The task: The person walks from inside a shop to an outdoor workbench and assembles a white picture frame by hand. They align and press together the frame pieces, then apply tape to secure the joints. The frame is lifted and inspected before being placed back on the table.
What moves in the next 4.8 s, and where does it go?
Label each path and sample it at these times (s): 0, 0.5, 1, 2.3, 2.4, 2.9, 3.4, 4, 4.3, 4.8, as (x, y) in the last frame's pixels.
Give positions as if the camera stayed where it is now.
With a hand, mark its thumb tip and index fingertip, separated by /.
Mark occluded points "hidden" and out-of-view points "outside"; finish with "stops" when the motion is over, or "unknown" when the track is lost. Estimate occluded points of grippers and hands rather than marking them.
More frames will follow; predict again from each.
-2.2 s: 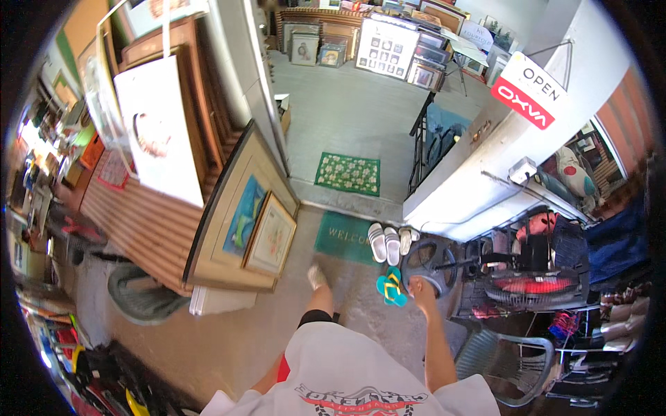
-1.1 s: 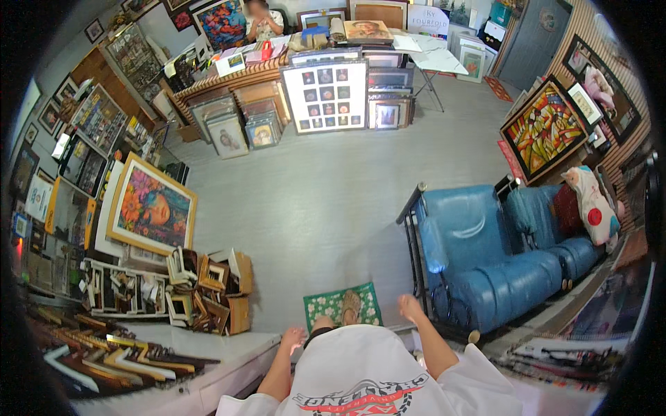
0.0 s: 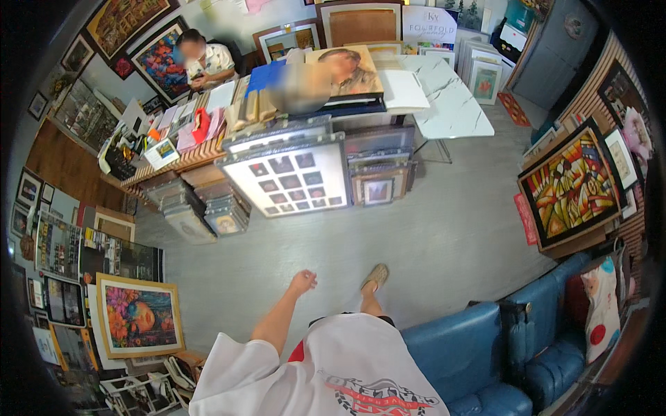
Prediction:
left hand: (315, 273)/(314, 277) (355, 268)/(354, 271) (389, 192)/(386, 200) (425, 160)/(422, 168) (437, 155)/(434, 162) (478, 145)/(474, 148) (496, 126)/(493, 130) (473, 79)/(471, 84) (467, 95)/(466, 99) (498, 106)/(498, 113)
right hand: (401, 355)/(399, 358) (472, 234)/(469, 234) (458, 249)/(456, 252) (472, 175)/(473, 184) (482, 185)/(482, 193) (502, 202)/(501, 207) (530, 173)/(529, 179) (522, 131)/(521, 134) (518, 128)/(518, 132) (497, 83)/(497, 86)

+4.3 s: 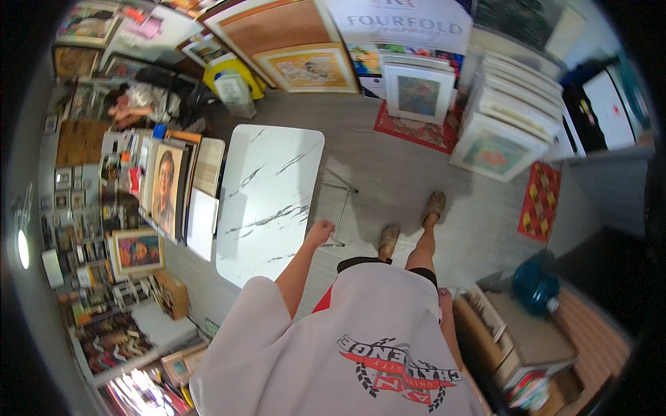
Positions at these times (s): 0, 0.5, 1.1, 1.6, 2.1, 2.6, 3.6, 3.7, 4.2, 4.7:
left hand: (334, 223)/(333, 225) (375, 271)/(372, 275) (382, 303)/(387, 303) (347, 345)/(354, 342) (324, 357)/(331, 354) (264, 343)/(270, 343) (214, 340)/(217, 337) (213, 346)/(216, 344) (206, 379)/(208, 378) (206, 373)/(208, 370)
right hand: (438, 288)/(436, 289) (484, 190)/(482, 194) (424, 208)/(426, 209) (337, 271)/(341, 267) (226, 332)/(227, 329) (222, 315)/(224, 311) (173, 328)/(174, 326) (177, 330)/(178, 328) (187, 335)/(189, 333) (187, 373)/(187, 372)

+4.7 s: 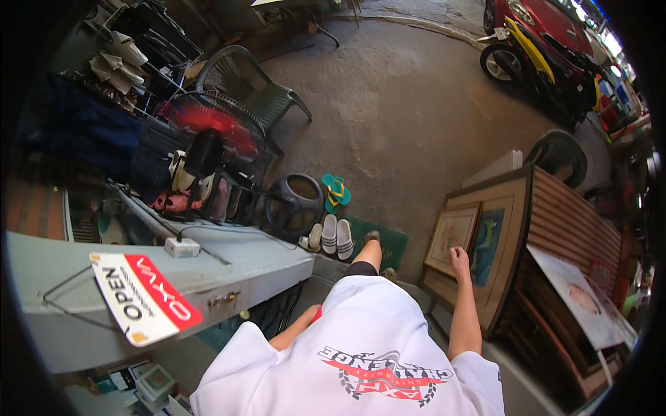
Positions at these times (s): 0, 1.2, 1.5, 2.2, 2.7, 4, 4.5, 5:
long black mat strip: hidden (284, 54) (284, 54) (284, 54) (286, 58) outside outside outside
left hand: (327, 306)/(327, 308) (382, 65)/(384, 70) (366, 52)/(367, 61) (342, 44)/(349, 46) (333, 59)/(337, 64) outside outside outside
right hand: (452, 248)/(452, 251) (411, 45)/(414, 49) (356, 33)/(357, 37) (321, 47)/(321, 49) (318, 48)/(319, 50) outside outside outside

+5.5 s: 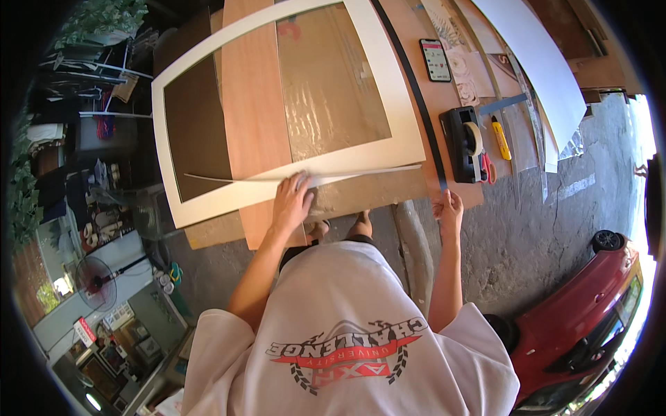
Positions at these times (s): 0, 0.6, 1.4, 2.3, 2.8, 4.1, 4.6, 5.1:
long black mat strip: (415, 88) (421, 104) stops
long mat strip, black with a white back: (310, 176) (288, 193) (292, 194) (303, 206) (289, 209) (259, 148) (276, 157) (281, 156)
left hand: (311, 195)/(310, 176) (297, 201)/(302, 192) (244, 206)/(243, 202) (289, 222)/(284, 199) (301, 234)/(297, 218) (280, 189)/(291, 183) (337, 223)/(340, 217) (340, 215)/(340, 212)
right hand: (448, 189)/(443, 191) (401, 177)/(393, 176) (392, 187)/(380, 181) (475, 165)/(470, 164) (485, 168)/(482, 162) (353, 229)/(341, 220) (491, 177)/(487, 177) (485, 175)/(480, 174)

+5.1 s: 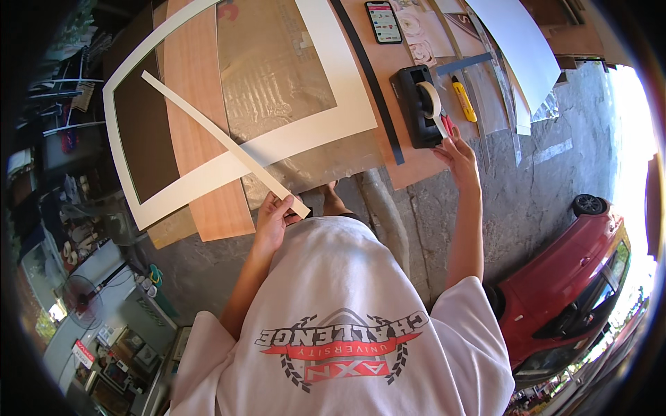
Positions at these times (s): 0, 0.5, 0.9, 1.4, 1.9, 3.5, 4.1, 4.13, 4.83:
long mat strip, black with a white back: (226, 141) (237, 144) (243, 149) (244, 148) (245, 147) (247, 151) (250, 154) (251, 154) (244, 150)
small piece of masking tape: (442, 129) (371, 179) (306, 191) (308, 194) (309, 193) (301, 183) (304, 187) stops
left hand: (289, 195)/(290, 192) (301, 199)/(297, 191) (297, 199)/(298, 196) (300, 197)/(301, 194) (300, 196)/(301, 194) (303, 198)/(301, 191) (308, 202)/(303, 192) stops
right hand: (447, 139)/(442, 138) (375, 189)/(376, 181) (307, 189)/(310, 189) (310, 191)/(314, 193) (312, 189)/(315, 191) (299, 178)/(304, 179) (295, 181)/(304, 179) stops

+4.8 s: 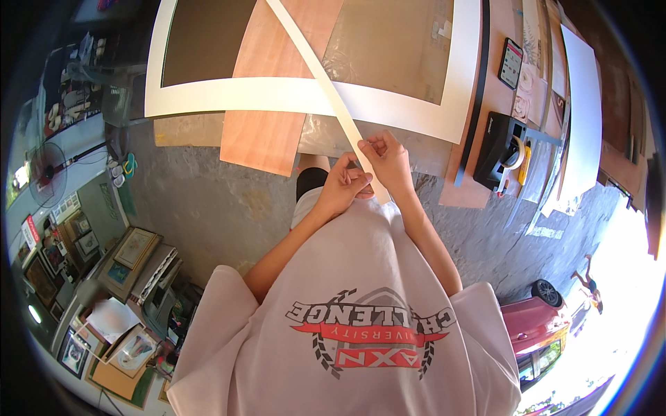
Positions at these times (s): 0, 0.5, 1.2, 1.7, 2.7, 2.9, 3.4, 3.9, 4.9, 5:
long mat strip, black with a white back: (328, 87) (319, 84) (341, 96) (359, 90) (370, 106) stops
small piece of masking tape: (375, 160) (379, 160) (401, 167) (410, 185) (401, 206) (403, 206) (406, 206) (408, 204) (417, 220) (418, 222)
small piece of masking tape: hidden hidden (495, 173) (497, 206) (386, 139) (387, 138) (390, 140) (390, 136) (396, 155) (399, 159)
left hand: (370, 175)/(366, 161) (328, 86)/(329, 80) (335, 77)/(332, 58) (361, 86)/(358, 56) (377, 120)/(379, 109) (377, 120)/(378, 110) (379, 119)/(380, 108) (379, 120)/(380, 109) (367, 106)/(365, 98) (359, 88)/(356, 81)
right hand: (363, 149)/(373, 150) (386, 185)/(389, 188) (499, 179)/(494, 176) (494, 208)/(496, 205) (390, 138)/(390, 141) (390, 138)/(391, 140) (393, 138)/(393, 140) (388, 137)/(394, 138) (399, 176)/(400, 174) (400, 180)/(401, 178)

